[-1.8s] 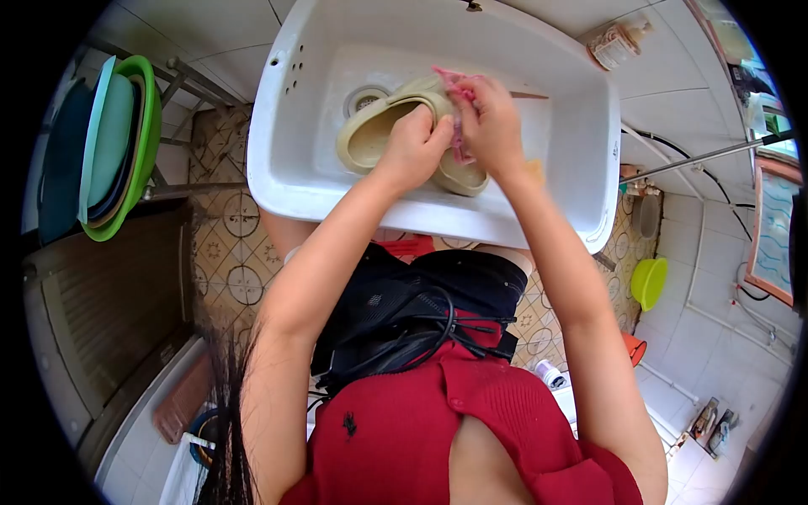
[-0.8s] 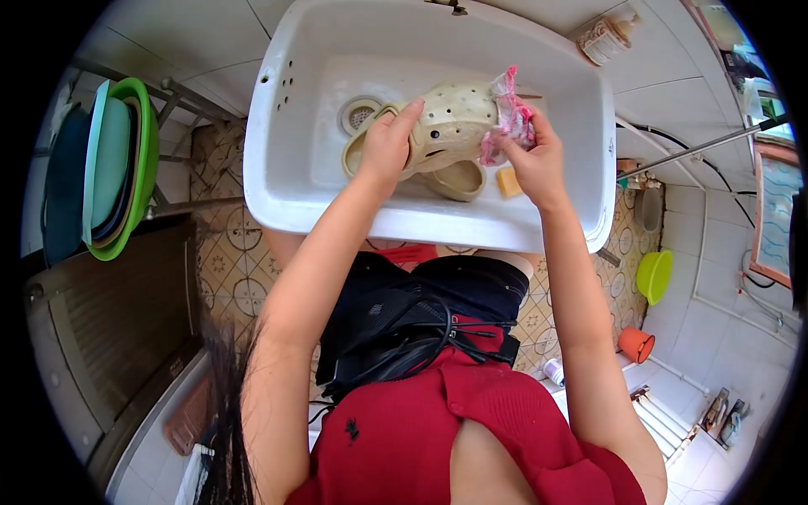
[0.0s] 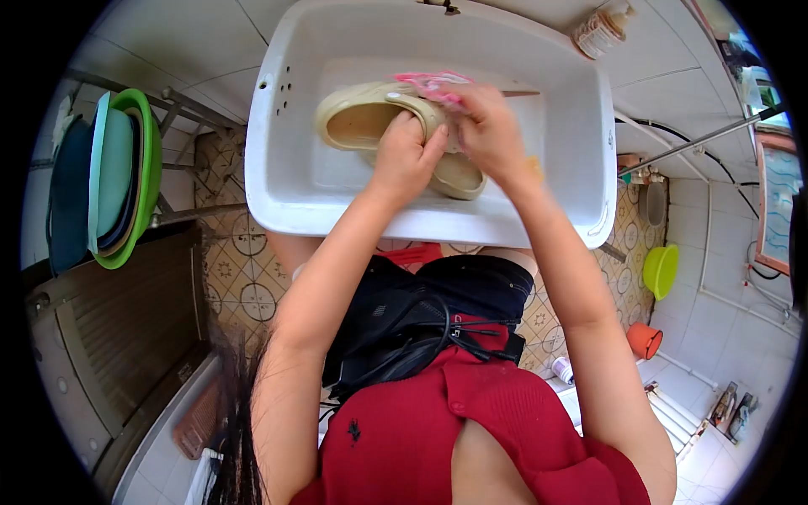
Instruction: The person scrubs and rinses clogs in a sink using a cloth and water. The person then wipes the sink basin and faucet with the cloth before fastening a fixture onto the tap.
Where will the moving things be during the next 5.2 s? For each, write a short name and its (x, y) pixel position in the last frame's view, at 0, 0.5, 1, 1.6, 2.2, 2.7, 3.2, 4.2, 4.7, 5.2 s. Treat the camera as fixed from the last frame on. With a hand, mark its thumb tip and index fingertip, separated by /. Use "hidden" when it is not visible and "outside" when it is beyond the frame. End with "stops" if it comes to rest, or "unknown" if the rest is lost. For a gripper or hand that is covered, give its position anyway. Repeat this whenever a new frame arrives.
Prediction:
beige clog: (398, 114) (402, 111) (408, 100) (396, 111) (408, 121) (419, 119) (408, 116) (414, 115) (414, 115) (401, 112)
pink and white cloth: (436, 88) (459, 98) (506, 151) (495, 112) (489, 112) (489, 107) (483, 119) (557, 152) (506, 173) (488, 177)
yellow soap bar: (532, 169) (532, 169) (532, 169) (532, 169) (532, 169) (532, 169) (532, 169) (532, 169) (505, 176) (482, 180)
left hand: (447, 130)/(443, 124) (455, 136)/(452, 125) (428, 115)/(427, 110) (429, 117)/(427, 132) (461, 138)/(456, 140) (462, 139)/(457, 143) (440, 126)/(437, 137) (409, 104)/(409, 125) stops
right hand: (461, 108)/(447, 88) (467, 88)/(450, 71) (510, 137)/(507, 130) (491, 107)/(494, 88) (489, 113)/(483, 93) (495, 111)/(485, 92) (484, 124)/(485, 104) (550, 138)/(553, 129) (505, 188)/(513, 160) (497, 190)/(484, 178)

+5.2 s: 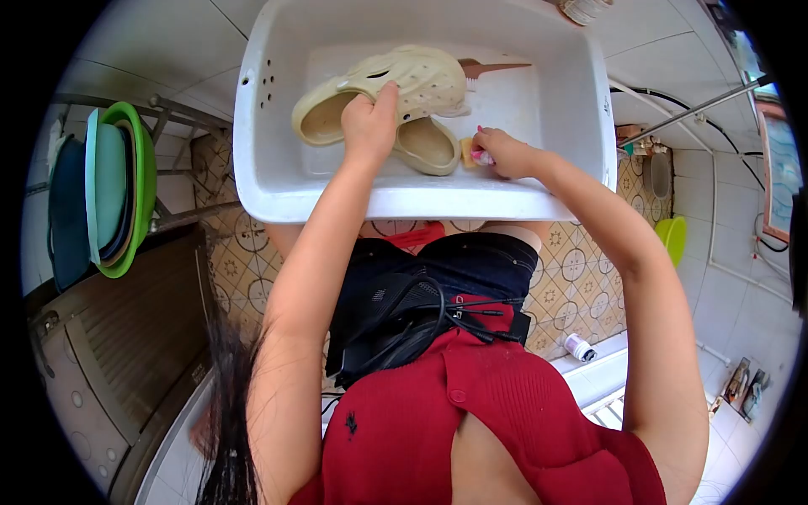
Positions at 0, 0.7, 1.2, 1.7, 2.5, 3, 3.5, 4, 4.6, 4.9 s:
beige clog: (383, 91) (385, 86) (375, 94) (379, 104) (411, 110) (410, 106) (431, 90) (414, 77) (450, 96) (463, 108)
pink and white cloth: (482, 151) (503, 114) (457, 69) (425, 73) (475, 88) (439, 74) (535, 119) (542, 92) (467, 104) (488, 73)
left hand: (391, 82)/(393, 105) (383, 79)/(399, 98) (396, 82)/(411, 104) (431, 104)/(419, 123) (452, 127)/(437, 131) (447, 118)/(434, 120) (439, 88)/(436, 92) (425, 96)/(408, 75) (436, 158)/(438, 144) (454, 149)/(451, 133)
right hand: (492, 164)/(477, 152) (517, 102)/(502, 76) (462, 70)/(454, 45) (433, 83)/(414, 66) (472, 92)/(459, 71) (454, 83)/(438, 65) (538, 122)/(532, 107) (545, 90)/(542, 73) (452, 111)/(447, 104) (506, 75)/(498, 65)

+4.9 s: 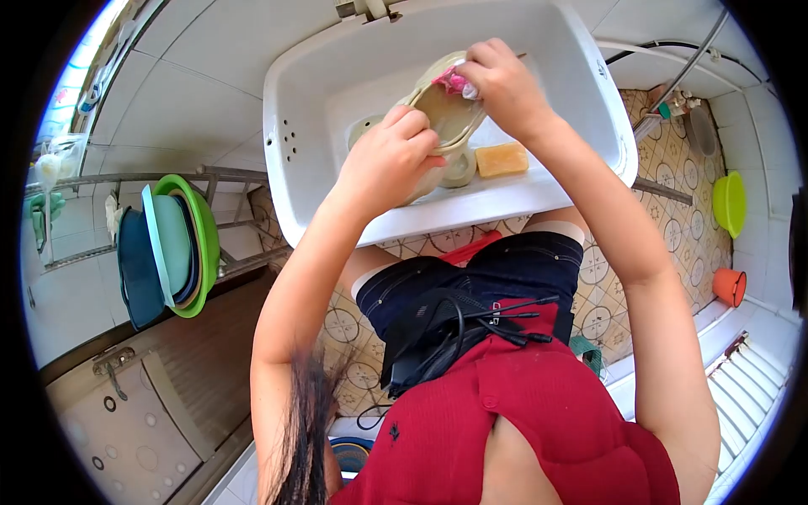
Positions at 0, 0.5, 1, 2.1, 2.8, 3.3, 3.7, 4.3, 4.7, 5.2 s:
beige clog: (436, 124) (443, 119) (438, 129) (364, 115) (338, 136) (330, 128) (339, 135) (350, 125) (350, 120) (408, 82)
pink and white cloth: (457, 82) (471, 88) (483, 115) (479, 114) (417, 98) (444, 110) (398, 103) (421, 115) (466, 116) (492, 31)
left hand: (440, 163)/(430, 150) (451, 158)/(440, 148) (443, 175)/(434, 163) (325, 100)/(340, 104) (366, 133)/(369, 115) (341, 126)/(346, 112) (360, 131)/(366, 114) (369, 142)/(376, 125) (351, 146)/(362, 132) (365, 107)/(388, 95)
right hand: (474, 78)/(463, 72) (492, 90)/(475, 79) (505, 132)/(482, 126) (486, 108)/(475, 96) (435, 142)/(411, 117) (448, 107)/(447, 76) (416, 143)/(390, 115) (430, 147)/(415, 122) (472, 117)/(468, 98) (486, 42)/(485, 16)

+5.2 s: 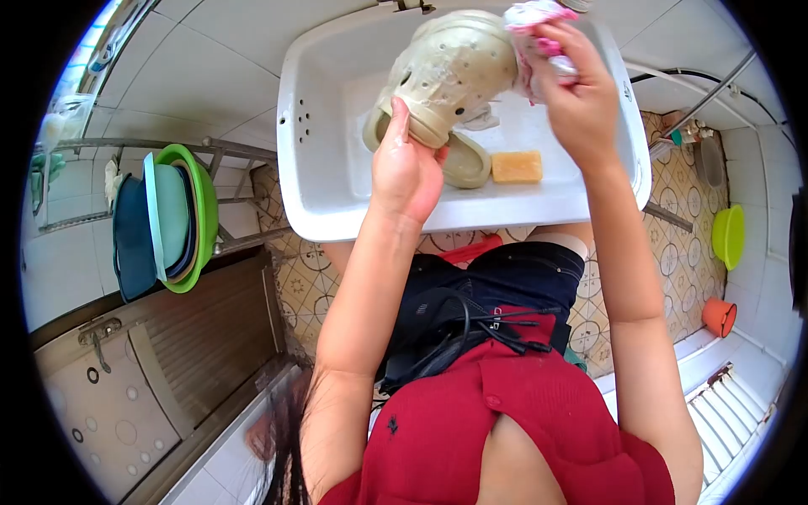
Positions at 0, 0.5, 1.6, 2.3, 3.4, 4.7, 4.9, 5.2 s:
beige clog: (442, 78) (457, 85) (443, 87) (412, 128) (421, 132) (432, 127) (442, 123) (404, 114)
pink and white cloth: (539, 42) (435, 115) (453, 132) (471, 108) (535, 113) (463, 85) (476, 76) (541, 64)
left hand: (395, 97)/(418, 88) (406, 116)/(441, 96) (425, 122)/(441, 103) (444, 142)/(450, 129) (404, 130)/(404, 127) (452, 158)/(444, 150) (452, 154)/(439, 145) (407, 113)/(391, 108)
right hand: (531, 51)/(533, 25) (452, 141)/(423, 122) (458, 121)/(438, 104) (454, 120)/(438, 107) (535, 86)/(530, 74) (473, 106)/(462, 101) (502, 73)/(487, 61) (541, 47)/(533, 24)

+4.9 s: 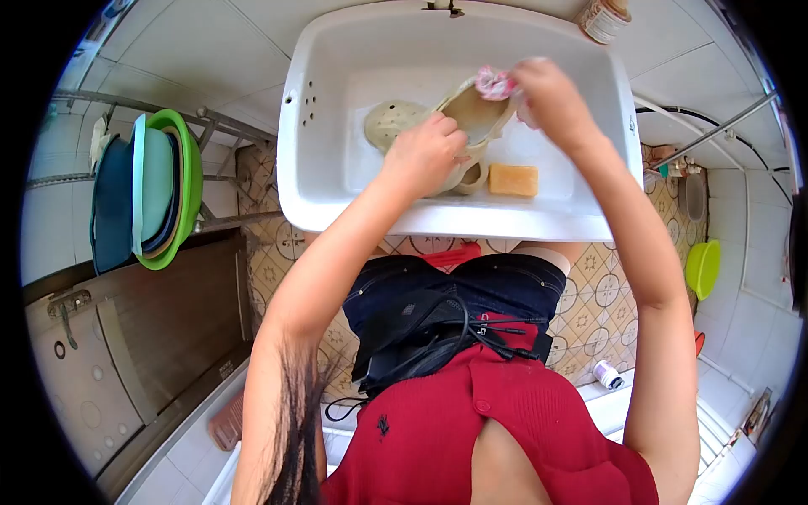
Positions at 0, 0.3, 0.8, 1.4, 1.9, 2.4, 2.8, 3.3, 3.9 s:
beige clog: (457, 129) (421, 113) (424, 118) (424, 108) (423, 110) (422, 113) (472, 118) (460, 108) (434, 101)
pink and white cloth: (499, 88) (564, 89) (512, 104) stops
left hand: (462, 160)/(452, 150) (426, 113)/(409, 105) (413, 79)/(399, 81) (418, 82)/(403, 80) (406, 80)/(404, 81) (411, 83)/(405, 78) (478, 122)/(435, 91) (503, 151)/(464, 100) (409, 97)/(415, 105)
right hand: (525, 90)/(513, 76) (566, 73)/(562, 49) outside outside (437, 29)/(423, 34) (442, 77)/(458, 52) (498, 137)/(518, 118) (521, 158)/(524, 127) (468, 135)/(486, 92)

